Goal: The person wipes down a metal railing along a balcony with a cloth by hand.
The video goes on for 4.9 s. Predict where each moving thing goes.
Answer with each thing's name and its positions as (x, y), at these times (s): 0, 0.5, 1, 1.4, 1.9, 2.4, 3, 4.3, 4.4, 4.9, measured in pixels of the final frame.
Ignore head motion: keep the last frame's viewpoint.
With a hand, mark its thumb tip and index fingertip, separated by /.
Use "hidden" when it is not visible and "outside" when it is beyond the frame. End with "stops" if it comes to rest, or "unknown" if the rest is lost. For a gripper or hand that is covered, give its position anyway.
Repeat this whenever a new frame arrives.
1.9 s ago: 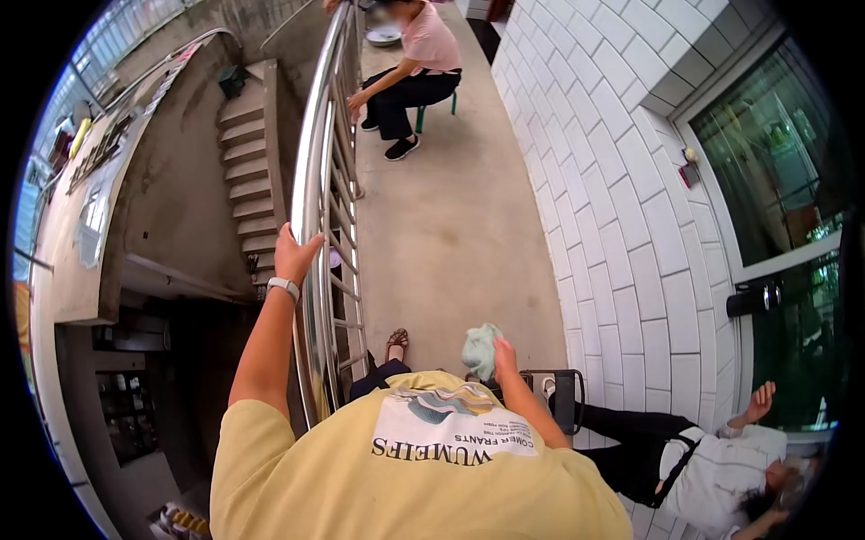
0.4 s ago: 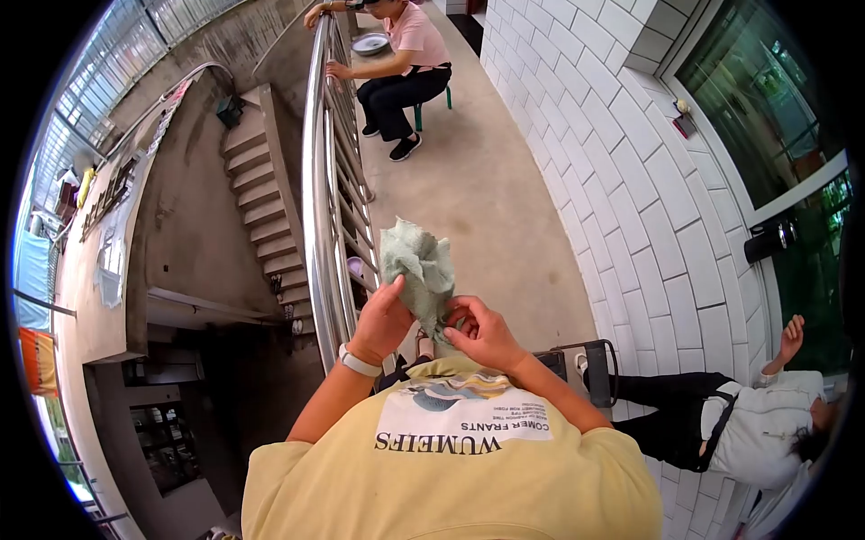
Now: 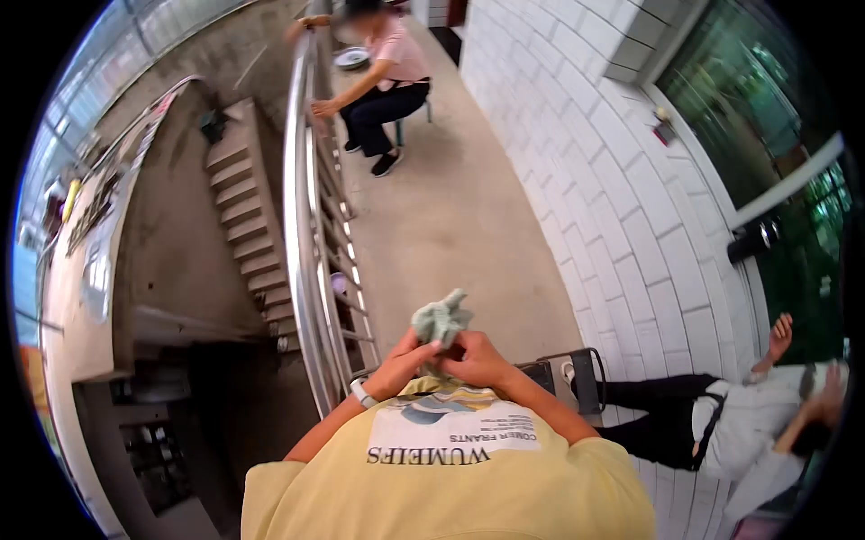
light green cloth: (441, 324) (447, 329) (436, 333) (426, 337) (450, 319) (489, 341) (517, 344) stops
left hand: (433, 342)/(437, 320) (435, 351)/(443, 323) (440, 360)/(447, 343) (444, 358)/(450, 341) (446, 343)/(444, 330) (482, 343)/(480, 328) (503, 345)/(498, 329) stops
right hand: (432, 354)/(436, 346) (452, 356)/(452, 339) (439, 366)/(447, 353) (434, 377)/(428, 366) (470, 354)/(464, 342) (480, 383)/(473, 371) (506, 388)/(500, 384) (515, 387)/(512, 386) (515, 387)/(510, 383) (510, 383)/(506, 380)

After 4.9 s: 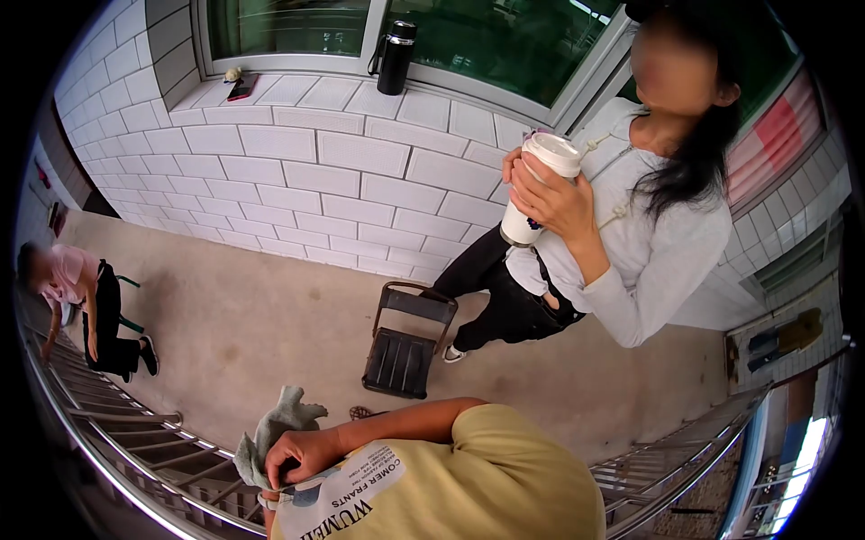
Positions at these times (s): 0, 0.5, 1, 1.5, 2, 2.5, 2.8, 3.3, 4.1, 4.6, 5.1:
light green cloth: (276, 429) (272, 436) (268, 463) (251, 513) (259, 520) (262, 514) (263, 512) (262, 509) (255, 486) (252, 475) (250, 481)
right hand: (289, 480)/(282, 485) (290, 483)/(282, 488) (300, 507)/(283, 506) (305, 528)/(293, 534) (311, 537)/outside outside outside (313, 534)/outside (296, 500)/(278, 498) (289, 484)/(276, 478) (288, 488)/(284, 482)

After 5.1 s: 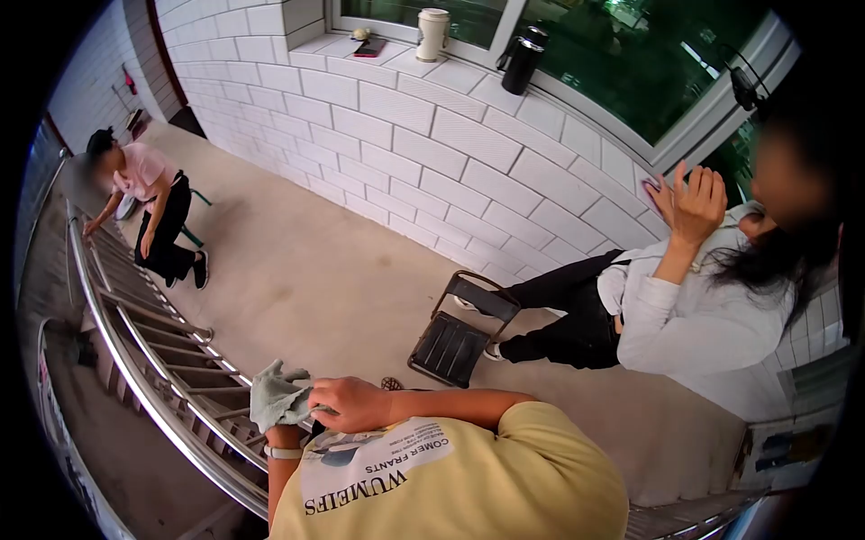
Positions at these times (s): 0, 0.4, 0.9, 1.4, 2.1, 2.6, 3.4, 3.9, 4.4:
light green cloth: (278, 397) (272, 410) (280, 403) (297, 392) (333, 343) (347, 330) (379, 314) (350, 361) (342, 367)
left hand: (310, 386)/(300, 379) (283, 381)/(275, 367) (297, 387)/(286, 371) (320, 408)/(307, 381) (292, 363)/(296, 367) (293, 362)/(292, 358) (329, 372)/(327, 366) (342, 375)/(321, 338) (346, 388)/(341, 367)
right hand: (319, 413)/(316, 406) (317, 429)/(310, 421) (319, 419)/(312, 409) (316, 384)/(312, 373) (364, 310)/(363, 300) (393, 290)/(393, 269) (372, 321)/(362, 308) (357, 365)/(339, 359) (353, 358)/(338, 349)

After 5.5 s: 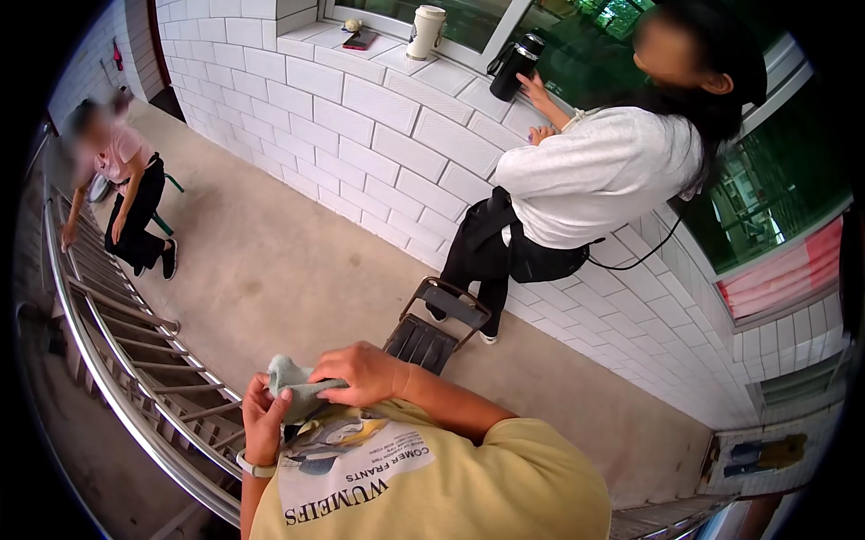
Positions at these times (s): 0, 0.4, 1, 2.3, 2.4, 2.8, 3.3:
light green cloth: (295, 387) (294, 387) (308, 384) (308, 366) stops
left hand: (288, 389)/(277, 381) (290, 385)/(279, 379) (315, 403)/(299, 384) (278, 374)/(277, 365) (278, 373)/(276, 363) (281, 372)/(284, 364) (284, 373)/(289, 370)
right hand: (326, 394)/(317, 379) (325, 391)/(325, 382) (319, 381)/(322, 373) (340, 343)/(346, 335) stops

